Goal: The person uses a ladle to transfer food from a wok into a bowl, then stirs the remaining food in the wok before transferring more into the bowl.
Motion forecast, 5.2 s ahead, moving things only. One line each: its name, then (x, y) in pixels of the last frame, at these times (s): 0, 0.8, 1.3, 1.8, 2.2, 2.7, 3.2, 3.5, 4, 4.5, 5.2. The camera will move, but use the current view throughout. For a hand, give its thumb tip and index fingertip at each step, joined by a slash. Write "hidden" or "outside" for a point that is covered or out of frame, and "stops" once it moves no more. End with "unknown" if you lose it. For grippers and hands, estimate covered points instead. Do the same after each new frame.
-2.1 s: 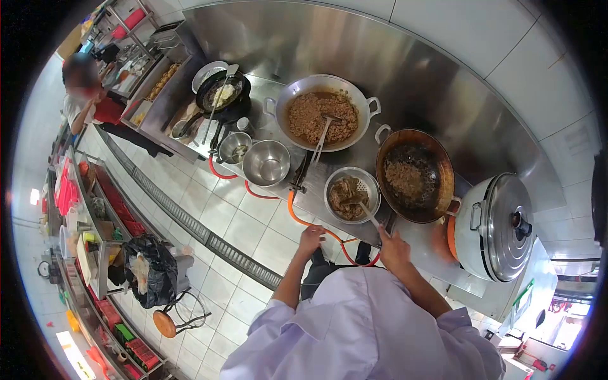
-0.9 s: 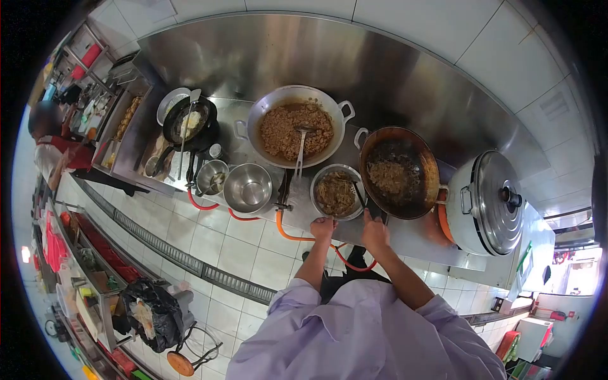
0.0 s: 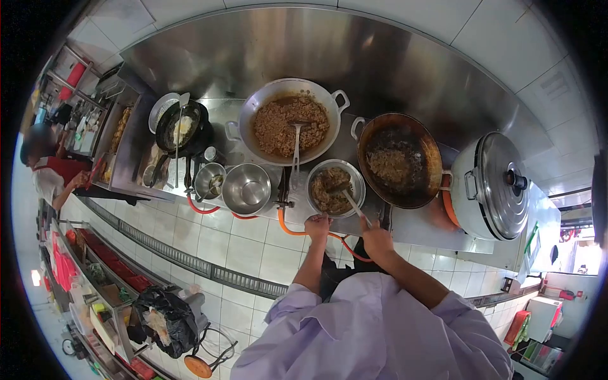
long-handled metal ladle spatula: (350, 199) (358, 205) (368, 226) (366, 223) (360, 206) (360, 219) (356, 206) (425, 180) (419, 187) (414, 179) (435, 194)
left hand: (327, 213)/(326, 217) (313, 219)/(311, 222) (323, 222)/(324, 230) (329, 222)/(326, 229) (328, 224)/(328, 226) (332, 222)/(330, 229) (333, 219)/(332, 226) (316, 235)/(315, 240) (306, 275)/(305, 277) (307, 298)/(306, 303) unknown
right hand: (371, 235)/(366, 216) (386, 237)/(377, 220) (390, 256)/(382, 237) (384, 249)/(378, 229) (367, 240)/(369, 214) (377, 245)/(371, 225) (375, 235)/(369, 216) (454, 217)/(449, 209) (442, 187)/(444, 189) (426, 180)/(427, 183) (451, 197)/(449, 196)

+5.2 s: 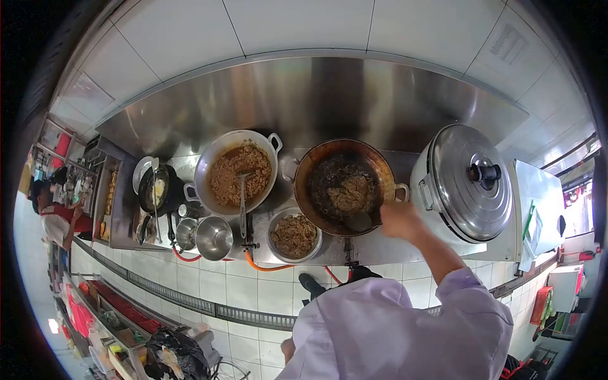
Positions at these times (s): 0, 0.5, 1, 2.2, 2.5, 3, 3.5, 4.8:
long-handled metal ladle spatula: (369, 220) (373, 204) (345, 192) (332, 214) (302, 232) (303, 238) (336, 211) (339, 161)
right hand: (387, 221)/(388, 219) (394, 215)/(394, 210) (354, 207)/(358, 200) (371, 231)/(370, 217) (336, 245)/(333, 233) (332, 257)/(323, 248) (374, 226)/(371, 221) (364, 150)/(360, 149)

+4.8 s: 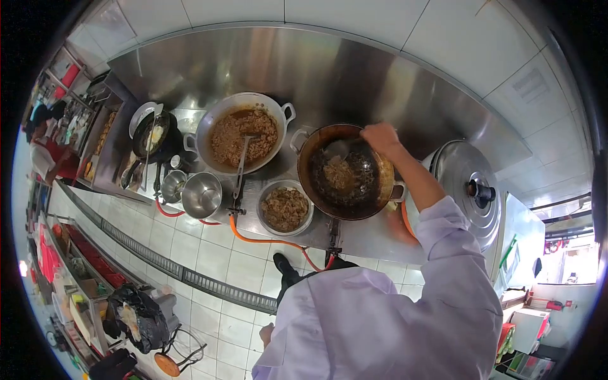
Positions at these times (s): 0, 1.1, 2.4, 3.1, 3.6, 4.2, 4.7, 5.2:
long-handled metal ladle spatula: (350, 143) (347, 179) (293, 192) (310, 175) (378, 186) (344, 191) (316, 172) (359, 182)
left hand: (277, 324)/(272, 326) (273, 329)/(268, 331) (274, 328)/(274, 331) (276, 330)/(274, 332) (275, 325)/(272, 326) (265, 320)/(266, 323) stops
right hand: (376, 139)/(373, 138) (373, 175)/(371, 168) (316, 189)/(315, 186) (347, 167)/(343, 162) (400, 170)/(399, 166) (364, 185)/(365, 181) (334, 168)/(334, 167) (367, 195)/(367, 194)

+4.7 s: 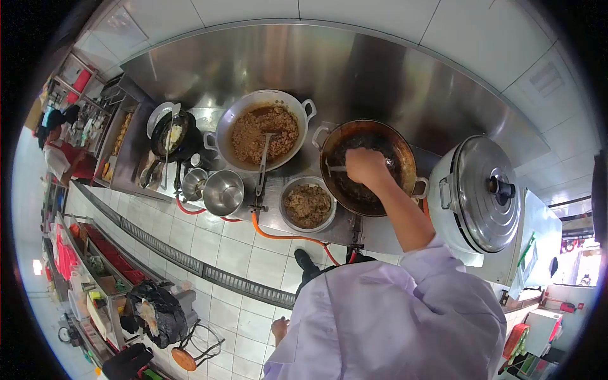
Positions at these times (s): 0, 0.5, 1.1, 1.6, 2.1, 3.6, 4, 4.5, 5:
long-handled metal ladle spatula: (339, 169) (382, 179) (388, 179) (374, 161) (350, 182) (393, 190) (355, 178) (373, 146) (391, 178)
right hand: (357, 165)/(358, 164) (390, 191)/(390, 190) (408, 189)/(409, 182) (396, 177)/(396, 173) (388, 190)/(385, 184) (403, 187)/(404, 182) (370, 181)/(369, 180) (386, 165)/(386, 169) (414, 191)/(411, 188)

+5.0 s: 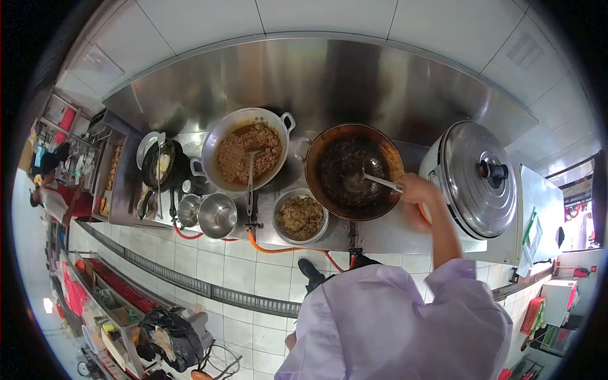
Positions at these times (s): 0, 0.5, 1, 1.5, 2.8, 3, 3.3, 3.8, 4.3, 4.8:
long-handled metal ladle spatula: (377, 180) (376, 178) (373, 169) (346, 164) (391, 179) (376, 174) (343, 171) (312, 185) (358, 186) (349, 175)
left hand: (299, 324)/(297, 328) (293, 326)/(292, 329) (298, 333)/(297, 335) (300, 334)/(299, 337) (308, 331)/(308, 333) (304, 330)/(302, 332) (294, 327)/(296, 329) (308, 334)/(307, 336) (303, 328)/(301, 329) (308, 334)/(303, 334)
right hand: (402, 189)/(398, 186) (394, 185)/(391, 182) (402, 164)/(402, 156) (383, 162)/(377, 155) (415, 166)/(414, 161) (404, 165)/(402, 162) (379, 169)/(373, 163) (358, 182)/(345, 175) (398, 173)/(391, 166) (381, 173)/(380, 166)

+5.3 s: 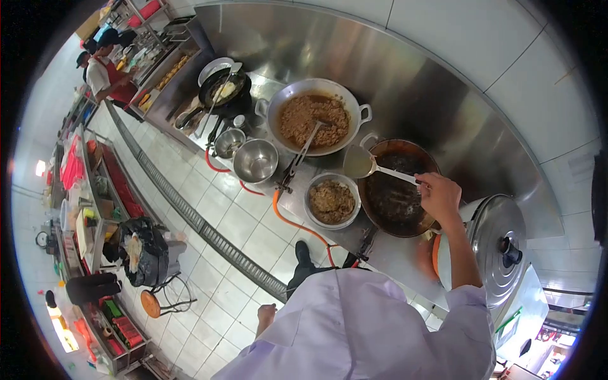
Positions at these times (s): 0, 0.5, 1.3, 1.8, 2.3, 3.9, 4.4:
long-handled metal ladle spatula: (382, 169) (367, 180) (392, 185) (367, 175) (347, 187) (413, 199) (401, 187)
left hand: (276, 305)/(274, 307) (277, 305)/(275, 305) (273, 299)/(271, 300) (268, 298)/(267, 302) (242, 281)/(242, 284) (261, 293)/(262, 293) (261, 295)/(260, 296)
right hand: (423, 186)/(419, 177) (408, 202)/(401, 190) (420, 201)/(419, 193) (409, 202)/(403, 188) (386, 228)/(378, 213) (419, 207)/(420, 207) (414, 210)/(417, 207)

